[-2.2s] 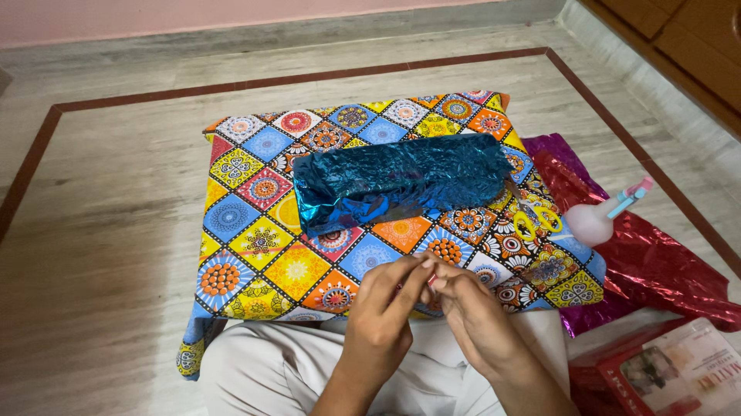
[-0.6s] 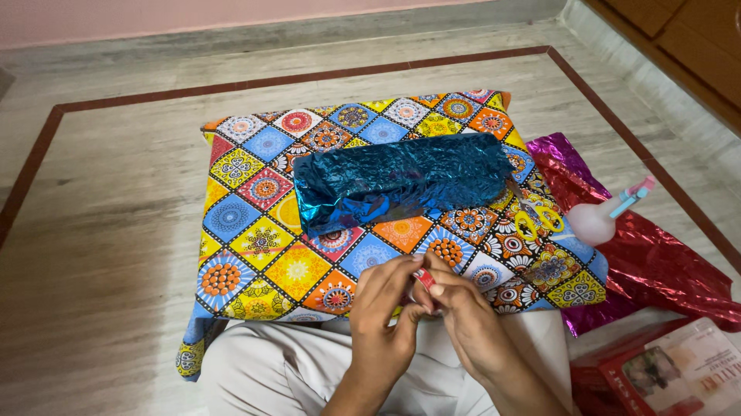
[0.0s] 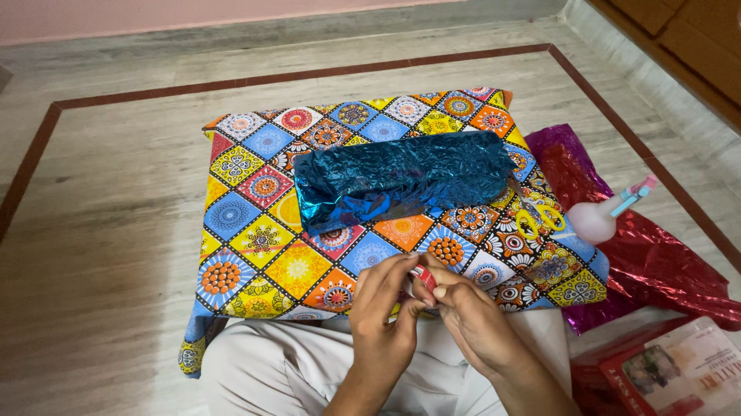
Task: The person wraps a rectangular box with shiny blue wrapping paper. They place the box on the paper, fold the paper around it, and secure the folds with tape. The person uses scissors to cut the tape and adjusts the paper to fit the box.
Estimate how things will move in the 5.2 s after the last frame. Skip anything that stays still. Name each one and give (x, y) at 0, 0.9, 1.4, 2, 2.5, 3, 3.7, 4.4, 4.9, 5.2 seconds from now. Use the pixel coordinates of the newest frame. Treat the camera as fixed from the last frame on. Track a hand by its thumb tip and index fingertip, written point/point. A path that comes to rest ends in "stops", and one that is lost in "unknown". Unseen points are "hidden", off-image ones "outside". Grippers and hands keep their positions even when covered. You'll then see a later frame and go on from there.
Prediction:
right hand: (438, 290)/(437, 304) (440, 288)/(428, 304) (440, 284)/(429, 295) (437, 292)/(430, 303) (444, 293)/(421, 296) (442, 284)/(416, 266) (438, 292)/(430, 295) (441, 288)/(425, 284) (437, 290)/(429, 299) (440, 294)/(428, 292)

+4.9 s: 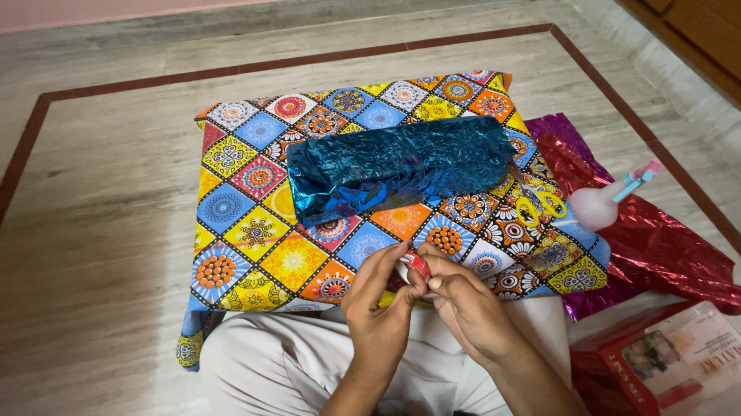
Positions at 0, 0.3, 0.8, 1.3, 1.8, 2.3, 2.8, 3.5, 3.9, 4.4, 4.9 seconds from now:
left hand: (420, 285)/(403, 245) (422, 285)/(403, 246) (435, 289)/(404, 245) (445, 291)/(408, 254) (451, 291)/(414, 255) (448, 290)/(412, 250) (448, 290)/(411, 249) (439, 288)/(409, 252) (433, 288)/(404, 257) (440, 289)/(407, 248) (446, 290)/(413, 253)
right hand: (434, 283)/(425, 292) (437, 287)/(425, 285) (440, 289)/(411, 281) (442, 276)/(438, 260) (443, 268)/(454, 261) (445, 280)/(448, 268) (445, 286)/(448, 271) (450, 278)/(433, 283) (451, 281)/(428, 280) (443, 282)/(443, 262) (441, 270)/(455, 263)

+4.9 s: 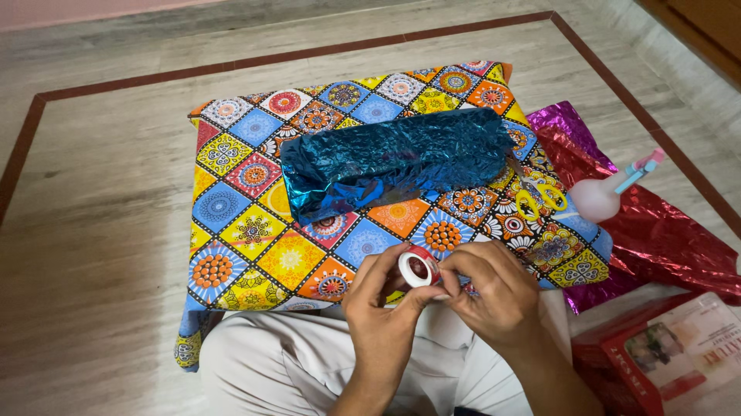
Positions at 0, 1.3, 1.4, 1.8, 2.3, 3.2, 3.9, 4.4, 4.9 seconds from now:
small red tape roll with white core: (419, 268) (422, 265) (423, 261) (426, 266) (410, 270) (387, 262) (390, 265) hidden hidden
left hand: (443, 285)/(410, 249) (444, 280)/(415, 247) (445, 282)/(414, 246) (443, 294)/(416, 259) (441, 292)/(400, 284) (429, 273)/(389, 243) (421, 258)/(426, 247) (428, 267)/(445, 268) (419, 270)/(440, 263)
right hand: (438, 266)/(451, 258) (453, 270)/(451, 266) (458, 265)/(456, 260) (453, 269)/(454, 259) (465, 253)/(461, 250) (483, 235)/(487, 229) (478, 231)/(479, 225) (513, 218)/(511, 207) (529, 213)/(543, 189)

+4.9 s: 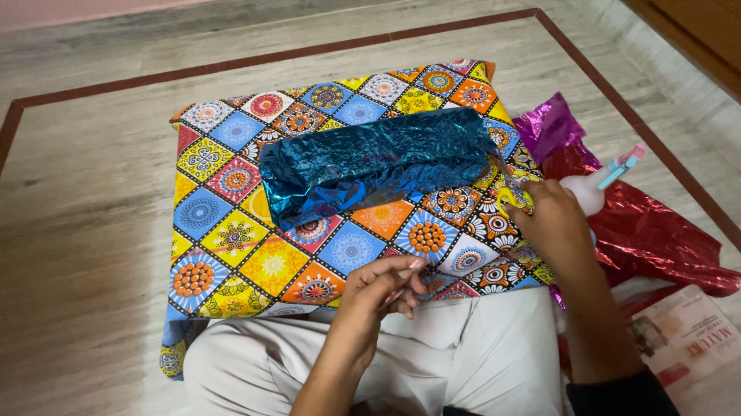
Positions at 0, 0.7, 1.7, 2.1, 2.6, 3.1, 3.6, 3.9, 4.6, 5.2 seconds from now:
yellow-handled scissors: (514, 190) (490, 312) (455, 283) (450, 286) (448, 290) (451, 296) (466, 324) (504, 233) (495, 231) (495, 231)
box wrapped in shiny blue paper: (375, 164) (360, 207) (347, 174) stops
left hand: (401, 272)/(423, 265) (396, 272)/(414, 270) (403, 245)/(423, 227) (397, 246)/(416, 231) (394, 253)/(414, 236) (393, 265)/(417, 243) (386, 261)/(407, 246) (390, 258)/(396, 260) (395, 288)/(410, 283) (398, 239)/(405, 237)
right hand: (512, 211)/(526, 187) (501, 315)/(483, 293) (484, 290)/(452, 273) (473, 295)/(446, 275) (469, 297)/(442, 281) (463, 306)/(445, 287) (475, 330)/(458, 298) (512, 237)/(507, 223) (425, 275)/(406, 272) (431, 225)/(429, 207)

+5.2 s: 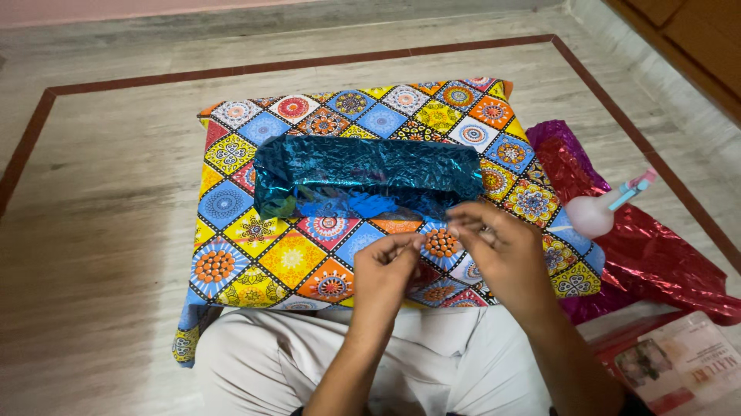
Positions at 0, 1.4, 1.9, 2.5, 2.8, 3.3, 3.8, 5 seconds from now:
left hand: (419, 244)/(426, 242) (412, 214)/(420, 212) (427, 209)/(427, 209) (425, 206)/(427, 208) (424, 208)/(426, 212) (422, 204)/(420, 208) (396, 211)/(409, 214) (400, 278)/(398, 254)
right hand: (454, 232)/(453, 215) (442, 173)/(430, 142) (437, 187)/(426, 159) (433, 180)/(429, 153) (433, 182)/(427, 158) (433, 180)/(436, 164) (423, 205)/(427, 174) (410, 261)/(405, 244)

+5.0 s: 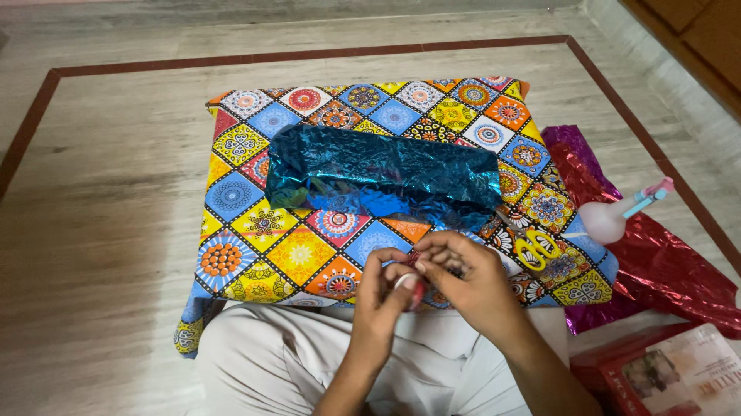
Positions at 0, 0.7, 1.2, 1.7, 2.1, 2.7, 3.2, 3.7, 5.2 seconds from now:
small red tape roll with white core: (410, 289) (417, 298) (397, 291) (405, 286) (412, 283) (399, 287) (340, 270) (336, 280) (355, 304)
left hand: (412, 283)/(410, 258) (414, 277)/(421, 272) (396, 276)/(398, 272) (403, 269)/(402, 264) (409, 270)/(401, 259) (415, 296)/(396, 266) (346, 274)/(337, 256) (345, 289)/(333, 276) (350, 232)/(339, 200)
right hand: (422, 266)/(418, 248) (438, 268)/(435, 243) (435, 268)/(435, 247) (427, 257)/(427, 235) (424, 264)/(425, 239) (411, 269)/(415, 255) (355, 257)/(356, 243) (357, 268)/(358, 246) (462, 211)/(469, 174)

